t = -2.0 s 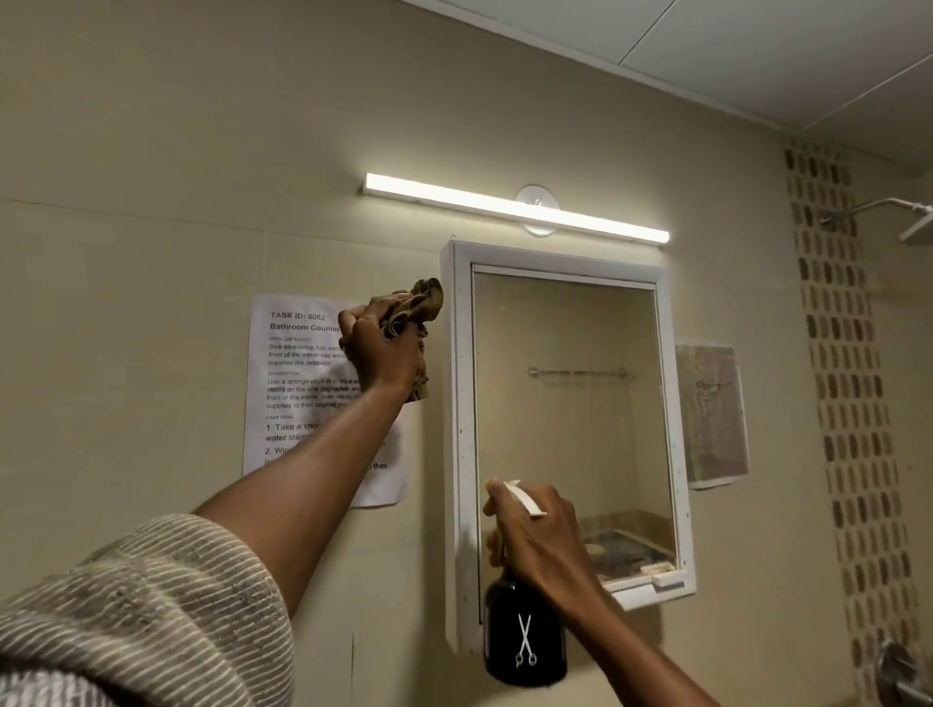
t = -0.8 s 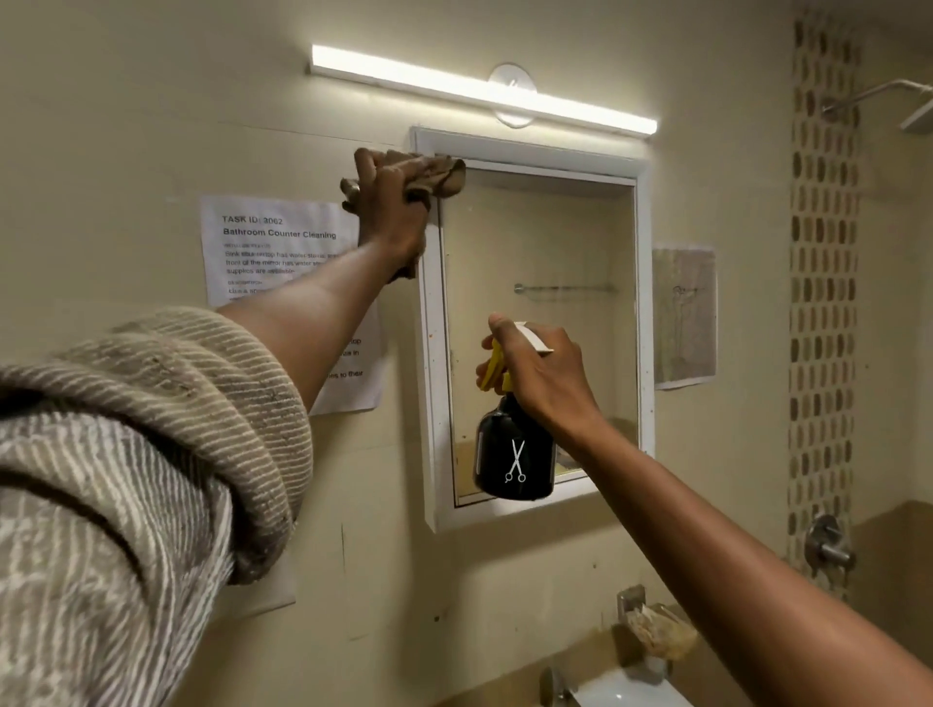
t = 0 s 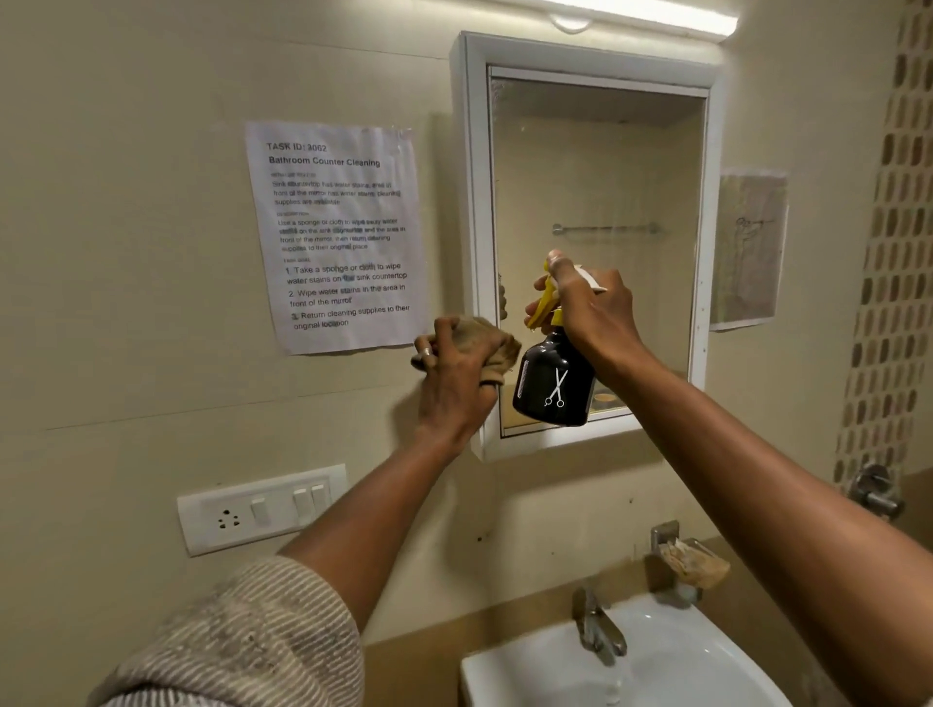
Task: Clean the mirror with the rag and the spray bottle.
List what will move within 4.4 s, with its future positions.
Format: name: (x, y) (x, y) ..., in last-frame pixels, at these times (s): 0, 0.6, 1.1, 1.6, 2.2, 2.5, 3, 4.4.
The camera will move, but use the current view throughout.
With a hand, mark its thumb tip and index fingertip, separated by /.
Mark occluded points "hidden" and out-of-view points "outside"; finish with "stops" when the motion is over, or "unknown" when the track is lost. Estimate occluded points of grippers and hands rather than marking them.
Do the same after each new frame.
brown patterned rag: (478, 348) (488, 466) (453, 216) (471, 94) (484, 398) (483, 442) (435, 99) (652, 68)
black spray bottle with yellow trigger: (555, 360) (581, 413) (578, 337) (590, 322) (566, 349) (573, 365) (548, 190) (817, 195)
left hand: (484, 378)/(505, 340) (491, 479)/(515, 452) (446, 215)/(464, 186) (481, 123)/(491, 82) (501, 415)/(515, 389) (503, 441)/(476, 392) (437, 92)/(456, 63) (656, 89)/(660, 55)
right hand: (558, 253)/(540, 291) (580, 305)/(561, 339) (580, 213)/(551, 255) (590, 206)/(565, 244) (568, 242)/(542, 280) (572, 252)/(545, 294) (547, 39)/(528, 101) (845, 69)/(813, 123)

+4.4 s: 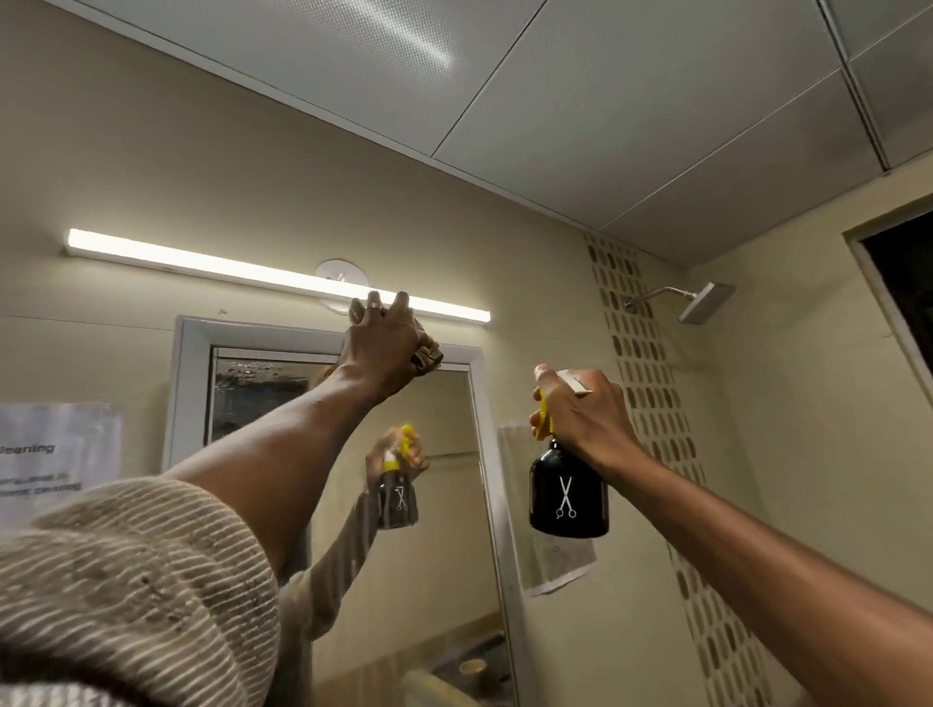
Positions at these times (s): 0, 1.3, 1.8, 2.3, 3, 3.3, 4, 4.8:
brown patterned rag: (411, 347) (259, 349) (263, 347) (269, 345) (313, 393) (200, 383) (461, 390) (462, 425)
black spray bottle with yellow trigger: (566, 471) (501, 528) (418, 494) (474, 491) (590, 508) (526, 494) (580, 517) outside
left hand: (417, 364)/(417, 337) (281, 328)/(301, 341) unknown
right hand: (549, 364)/(543, 404) (465, 387)/(453, 434) (394, 348)/(386, 397) (450, 357)/(438, 405) (559, 386)/(546, 432) (501, 369)/(490, 414) (562, 403)/(548, 443) (567, 596)/(573, 638)

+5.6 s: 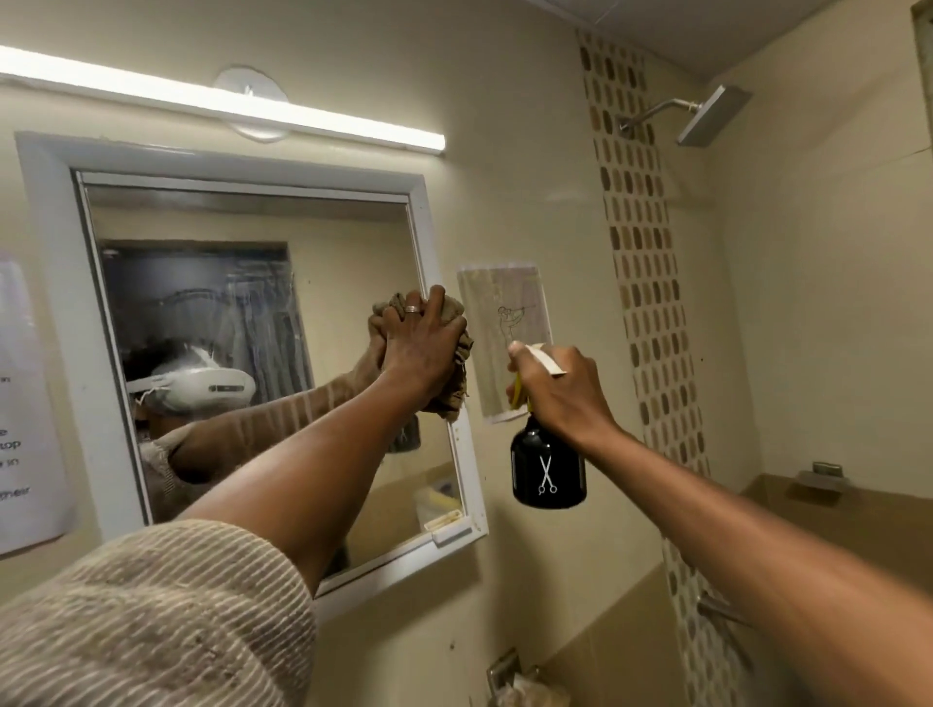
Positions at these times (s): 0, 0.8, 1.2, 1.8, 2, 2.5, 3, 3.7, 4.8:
brown patterned rag: (436, 351) (442, 522) (504, 457) (430, 263) (446, 349) (441, 522) (497, 642) (356, 701) (277, 686)
black spray bottle with yellow trigger: (545, 445) (575, 463) (607, 442) (568, 393) (578, 396) (591, 425) (580, 467) outside outside
left hand: (445, 365)/(456, 333) (500, 525)/(496, 496) (499, 425)/(511, 399) (431, 262)/(443, 229) (448, 349)/(459, 317) (497, 529)/(494, 496) (469, 616)/(489, 585) outside/(367, 661) (258, 705)/(291, 633)
right hand: (520, 341)/(513, 385) (545, 350)/(541, 397) (580, 324)/(573, 382) (549, 283)/(538, 337) (562, 291)/(546, 336) (568, 303)/(551, 350) (545, 340)/(528, 387) (448, 597)/(451, 655) (384, 699)/outside

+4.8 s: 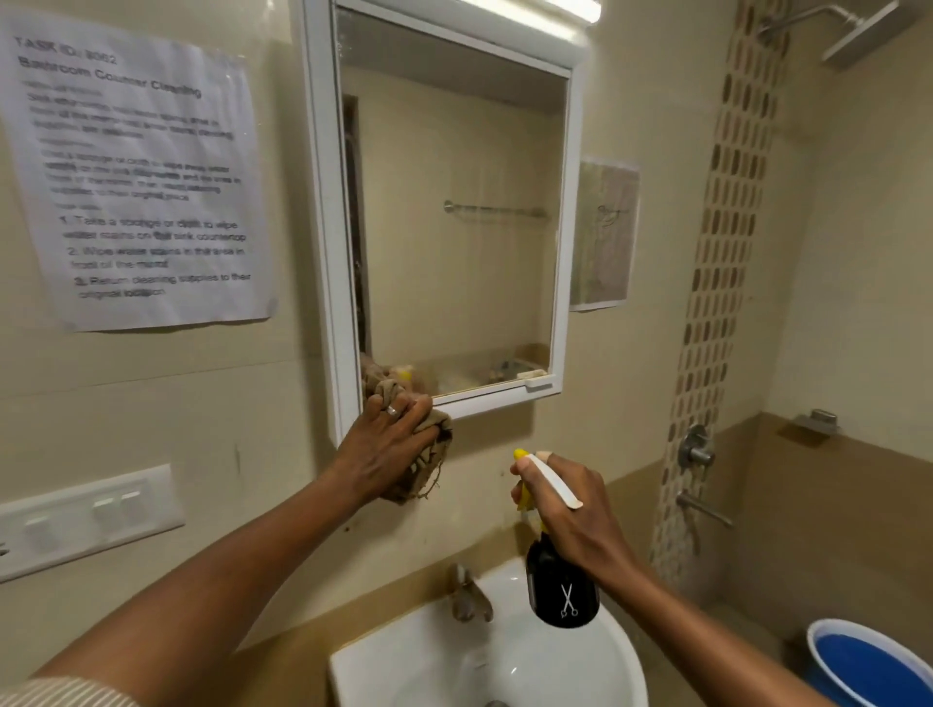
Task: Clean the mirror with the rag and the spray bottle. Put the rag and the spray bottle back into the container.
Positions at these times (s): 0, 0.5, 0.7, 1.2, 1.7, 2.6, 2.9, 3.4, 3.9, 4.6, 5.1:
brown patterned rag: (417, 453) (512, 427) (526, 425) (461, 442) (348, 478) outside outside outside outside outside outside
black spray bottle with yellow trigger: (558, 561) (659, 540) (666, 533) (565, 499) (478, 482) outside outside outside outside outside outside
left hand: (403, 462)/(428, 422) (496, 431)/(520, 401) (516, 426)/(537, 396) (446, 441)/(471, 408) (344, 456)/(373, 431) outside outside outside outside outside outside
right hand: (529, 455)/(525, 493) (623, 443)/(623, 483) (632, 436)/(629, 473) (544, 402)/(529, 434) (460, 375)/(442, 416) (45, 655)/(66, 675) outside outside outside outside outside

